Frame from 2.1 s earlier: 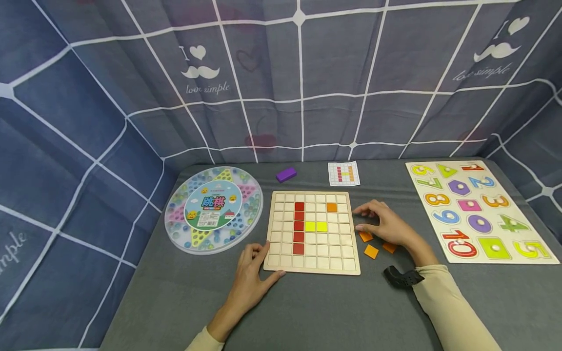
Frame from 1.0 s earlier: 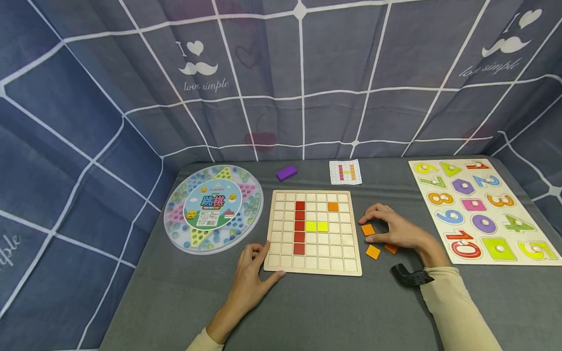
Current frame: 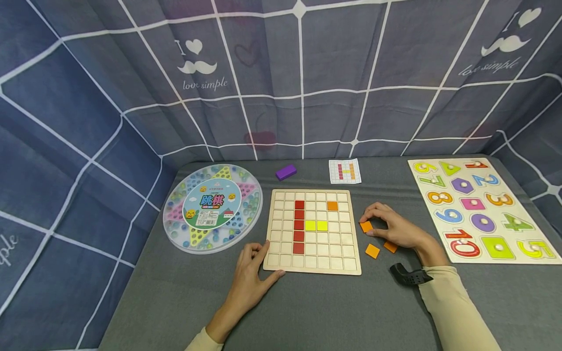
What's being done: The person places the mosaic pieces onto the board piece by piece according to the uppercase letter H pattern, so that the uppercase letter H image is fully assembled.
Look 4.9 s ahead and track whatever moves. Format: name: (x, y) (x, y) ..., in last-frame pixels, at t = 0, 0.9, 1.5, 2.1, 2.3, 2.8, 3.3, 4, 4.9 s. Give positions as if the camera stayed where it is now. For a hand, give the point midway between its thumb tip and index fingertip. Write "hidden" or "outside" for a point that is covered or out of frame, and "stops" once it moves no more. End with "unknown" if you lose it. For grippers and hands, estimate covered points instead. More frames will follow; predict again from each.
orange square tile: (366, 226) (367, 226) (353, 216) (336, 214) stops
right hand: (363, 230) (364, 229) (350, 218) (334, 217) stops

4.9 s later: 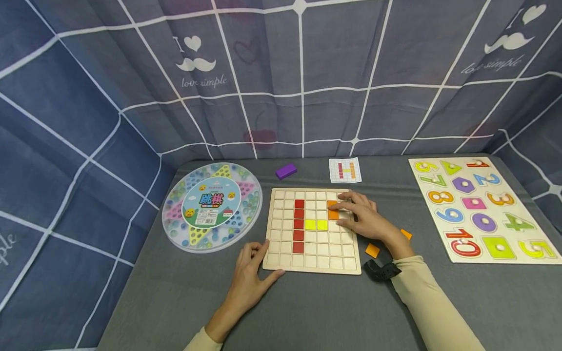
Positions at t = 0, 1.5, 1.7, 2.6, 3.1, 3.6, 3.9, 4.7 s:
orange square tile: (372, 251) (371, 235) (370, 229) (367, 223) (367, 223) (366, 221) (367, 221) (362, 219)
right hand: (333, 217) (365, 238) (366, 232) (365, 227) (366, 227) (365, 225) (365, 225) (362, 222)

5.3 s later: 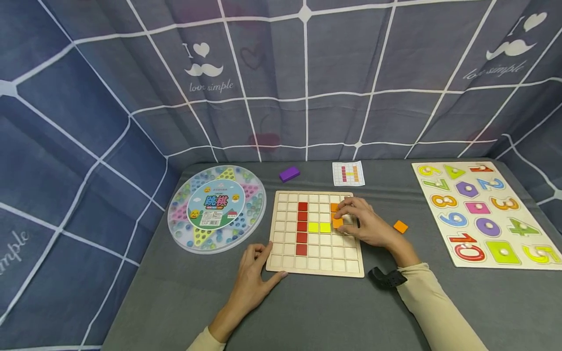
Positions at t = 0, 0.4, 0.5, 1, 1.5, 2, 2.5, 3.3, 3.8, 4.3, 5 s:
orange square tile: hidden hidden hidden hidden hidden hidden hidden (392, 247) (391, 245) (375, 241) (375, 240)
right hand: (336, 227) (336, 230) (335, 231) (335, 231) (335, 232) (336, 232) (349, 229) (385, 245) (384, 249) (371, 244) (372, 245)

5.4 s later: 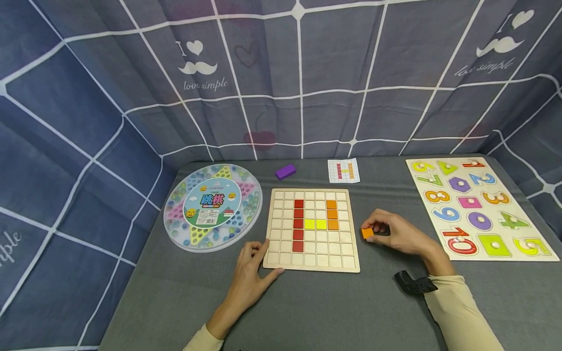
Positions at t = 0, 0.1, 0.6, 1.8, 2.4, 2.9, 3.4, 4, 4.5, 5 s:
orange square tile: (367, 233) (367, 232) (364, 232) (338, 229) (334, 236) stops
right hand: (365, 237) (365, 236) (363, 236) (336, 234) (330, 240) (330, 240) (330, 240) (333, 237) (365, 219) (372, 219)

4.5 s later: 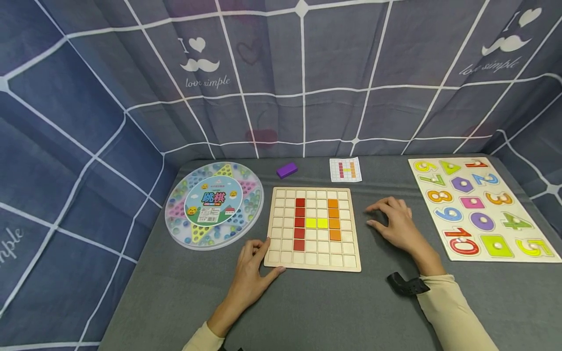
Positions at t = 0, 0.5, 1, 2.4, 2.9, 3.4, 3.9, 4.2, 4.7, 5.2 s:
orange square tile: hidden hidden hidden (367, 220) (366, 221) (364, 221) (363, 221) (358, 223) (339, 236) (335, 246)
right hand: (366, 218) (374, 218) (378, 220) (367, 222) (364, 221) (364, 222) (363, 223) (357, 224) (338, 238) (333, 249)

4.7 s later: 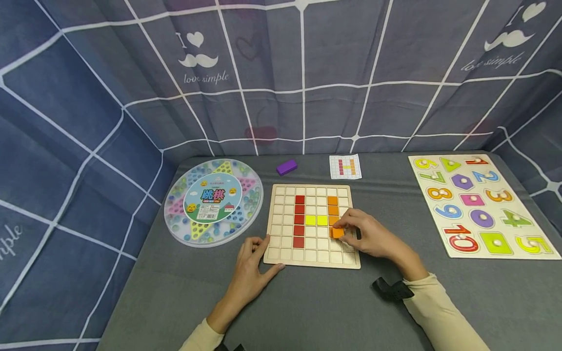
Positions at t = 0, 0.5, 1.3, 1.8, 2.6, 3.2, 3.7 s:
orange square tile: (338, 233) (335, 243) (335, 244) (335, 244) (335, 243) (335, 243) hidden
right hand: (338, 235) (333, 246) stops

